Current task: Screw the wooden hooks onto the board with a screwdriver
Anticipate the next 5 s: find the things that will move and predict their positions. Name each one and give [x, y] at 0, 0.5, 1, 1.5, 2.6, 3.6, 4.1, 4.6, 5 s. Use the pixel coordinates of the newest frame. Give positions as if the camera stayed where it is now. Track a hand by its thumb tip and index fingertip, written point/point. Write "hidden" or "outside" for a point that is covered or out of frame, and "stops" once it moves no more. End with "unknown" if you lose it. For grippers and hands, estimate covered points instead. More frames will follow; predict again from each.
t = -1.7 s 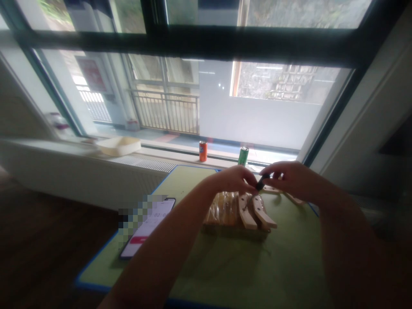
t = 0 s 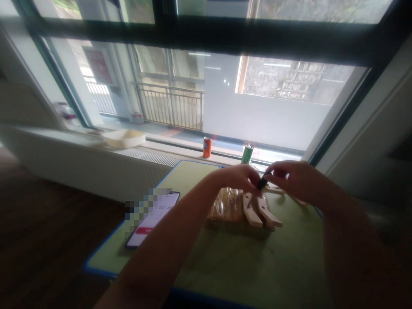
black-handled screwdriver: [262, 184] [259, 185] [255, 183] [255, 182] [259, 184] [255, 183] [258, 188] [255, 189] [254, 183]
left hand: [260, 195]/[261, 192] [257, 193]/[259, 189] [251, 188]/[257, 186] [254, 188]/[257, 187] [257, 195]/[258, 189] [251, 190]/[256, 189] [254, 197]/[256, 193] stops
right hand: [269, 177]/[270, 178] [260, 178]/[265, 179] [261, 175]/[253, 175] [259, 178]/[257, 172] [256, 176]/[268, 182] [262, 177]/[257, 173] [256, 177]/[267, 183] [254, 179]/[266, 185] [259, 181]/[256, 179]

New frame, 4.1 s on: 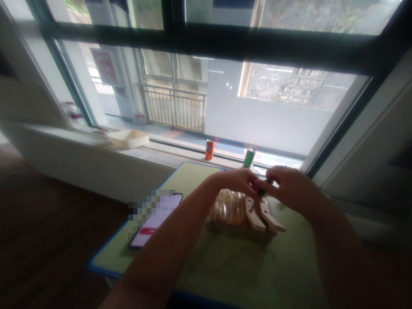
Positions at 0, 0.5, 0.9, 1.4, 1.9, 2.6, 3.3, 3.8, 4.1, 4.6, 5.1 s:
right hand: [260, 181]/[271, 187] [258, 183]/[270, 189] [263, 185]/[260, 183] [260, 184]/[266, 184] [256, 183]/[269, 186] [261, 183]/[263, 182] [261, 187]/[264, 184] [258, 179]/[270, 187] [264, 184]/[263, 188] [257, 184]/[261, 185] [256, 181]/[269, 191]

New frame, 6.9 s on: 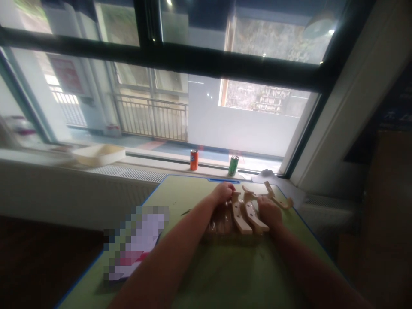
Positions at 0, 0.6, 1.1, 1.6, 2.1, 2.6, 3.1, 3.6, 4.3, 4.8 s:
curved wooden hook: [256, 195] [256, 195] [253, 193] [253, 193] [257, 193] [269, 172] [226, 190] [205, 189] [218, 200] [208, 217]
left hand: [232, 195]/[236, 195] [233, 195]/[236, 195] [233, 195]/[236, 195] [233, 195]/[236, 195] [232, 195]/[236, 195] [228, 182]/[231, 184] [229, 179]/[233, 178] [202, 187]/[197, 188] [214, 202]/[212, 201] [199, 193]/[200, 187]
right hand: [263, 203]/[259, 200] [258, 195]/[257, 194] [256, 194]/[256, 191] [252, 195]/[253, 190] [252, 194]/[252, 193] [266, 181]/[268, 172] [239, 211]/[225, 201] [265, 190]/[264, 189] [259, 205]/[258, 208] [257, 206]/[257, 206]

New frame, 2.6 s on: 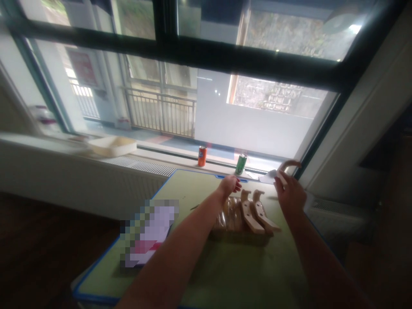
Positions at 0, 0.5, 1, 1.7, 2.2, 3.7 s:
curved wooden hook: [283, 173] [242, 187] [217, 185] [230, 196] [218, 212] [225, 212]
left hand: [237, 180]/[240, 182] [242, 176]/[246, 176] [212, 183]/[207, 184] [225, 198]/[223, 198] [209, 189]/[210, 182] [231, 194]/[226, 197]
right hand: [278, 182]/[280, 172] [251, 209]/[237, 199] [277, 190]/[275, 189] [267, 205]/[266, 208] [265, 206]/[265, 206] [265, 207]/[263, 210]

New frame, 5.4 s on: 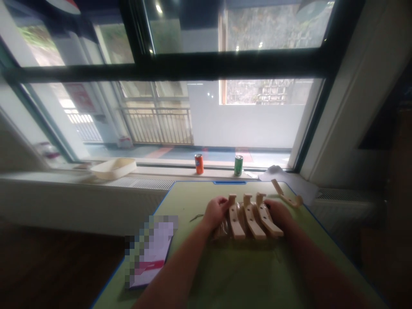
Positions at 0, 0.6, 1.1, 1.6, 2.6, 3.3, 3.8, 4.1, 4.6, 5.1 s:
small metal screw: hidden hidden hidden hidden hidden [207, 193] [224, 203] [227, 183] [234, 203] [233, 204]
left hand: [232, 201]/[230, 205] [226, 199]/[227, 201] [208, 202]/[212, 198] [199, 219]/[201, 217] [203, 215]/[203, 218] [208, 193]/[206, 195] [225, 204]/[225, 203] [227, 182]/[229, 180] [235, 201]/[233, 201] [234, 207]/[236, 206]

